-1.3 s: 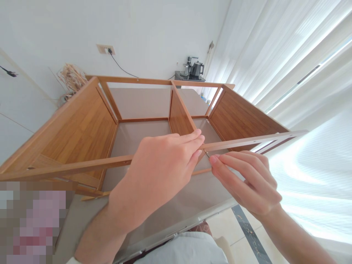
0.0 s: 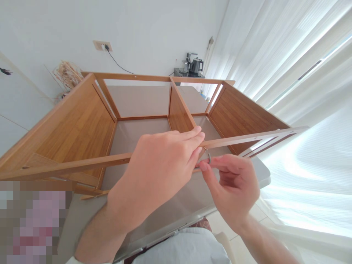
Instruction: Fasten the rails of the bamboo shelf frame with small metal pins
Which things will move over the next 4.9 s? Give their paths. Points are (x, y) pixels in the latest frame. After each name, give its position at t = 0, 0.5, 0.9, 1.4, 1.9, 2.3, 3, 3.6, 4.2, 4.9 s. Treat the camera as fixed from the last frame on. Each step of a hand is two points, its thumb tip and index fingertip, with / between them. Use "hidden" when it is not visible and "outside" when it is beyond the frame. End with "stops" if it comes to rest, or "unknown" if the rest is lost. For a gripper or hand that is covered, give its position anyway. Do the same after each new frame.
right hand: (202, 166)/(217, 161) (221, 165)/(217, 158) (218, 166)/(213, 160) (222, 170)/(215, 166) (219, 168)/(212, 164) (218, 168)/(210, 167) (213, 164)/(210, 163) (219, 164)/(217, 161) (216, 160)/(215, 159) (223, 165)/(214, 162)

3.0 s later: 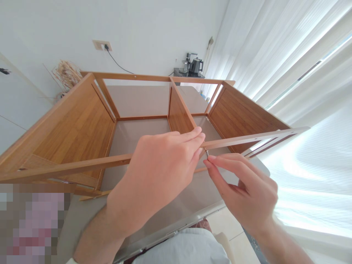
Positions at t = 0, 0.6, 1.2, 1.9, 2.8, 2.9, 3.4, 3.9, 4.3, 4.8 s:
small metal hex key: (207, 155) (212, 162) (210, 156) stops
right hand: (213, 165)/(211, 164) (220, 165)/(218, 163) (216, 161)/(215, 160) (223, 166)/(215, 163) (222, 167)/(216, 165) (223, 167)/(217, 167) (222, 167)/(215, 164) (218, 166)/(215, 166) (222, 168)/(216, 165) (218, 165)/(217, 167)

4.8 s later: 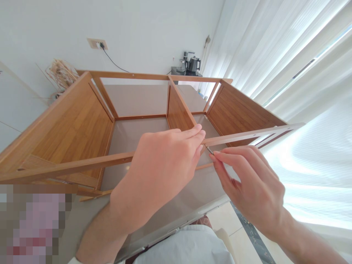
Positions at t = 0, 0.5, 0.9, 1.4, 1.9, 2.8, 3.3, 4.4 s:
small metal hex key: (211, 152) (209, 152) (209, 152) (209, 166) (221, 164) (209, 153) (209, 152) (207, 151)
right hand: (219, 161)/(218, 163) (210, 158)/(214, 162) (209, 155)/(214, 161) (204, 175)/(216, 167) (229, 155)/(225, 157) (215, 158)/(211, 159) (215, 159)/(211, 160) (206, 158)/(199, 159)

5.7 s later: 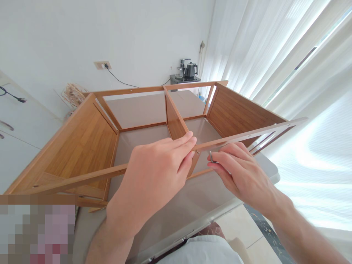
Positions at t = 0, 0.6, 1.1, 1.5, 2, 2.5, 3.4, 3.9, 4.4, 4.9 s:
small metal hex key: (211, 158) (201, 157) (200, 157) (199, 157) (200, 158) (200, 157) (210, 163) (202, 156) stops
right hand: (212, 164)/(212, 167) (223, 158)/(210, 164) (226, 157)/(209, 163) (223, 158)/(209, 165) (210, 166)/(208, 174) (197, 164)/(184, 168) (225, 158)/(211, 163) (222, 157)/(207, 162) (223, 159)/(205, 160) (221, 159)/(204, 160)

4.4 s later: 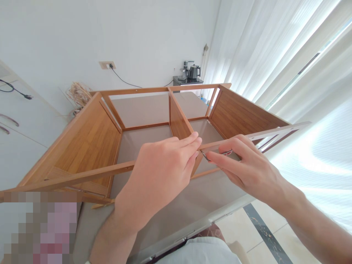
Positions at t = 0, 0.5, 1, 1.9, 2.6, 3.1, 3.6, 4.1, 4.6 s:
right hand: (226, 160)/(210, 160) (225, 159)/(208, 160) (226, 160)/(208, 161) (225, 158)/(209, 159) (217, 161)/(210, 163) (204, 165)/(201, 171) (199, 165)/(197, 166) (200, 166)/(205, 161) (198, 168)/(209, 159)

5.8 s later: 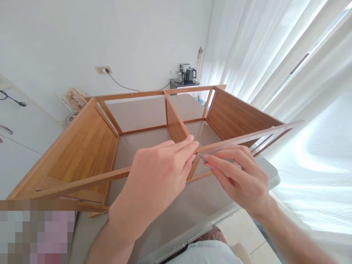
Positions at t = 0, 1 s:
left hand: (187, 155)/(197, 145) (187, 156)/(193, 155)

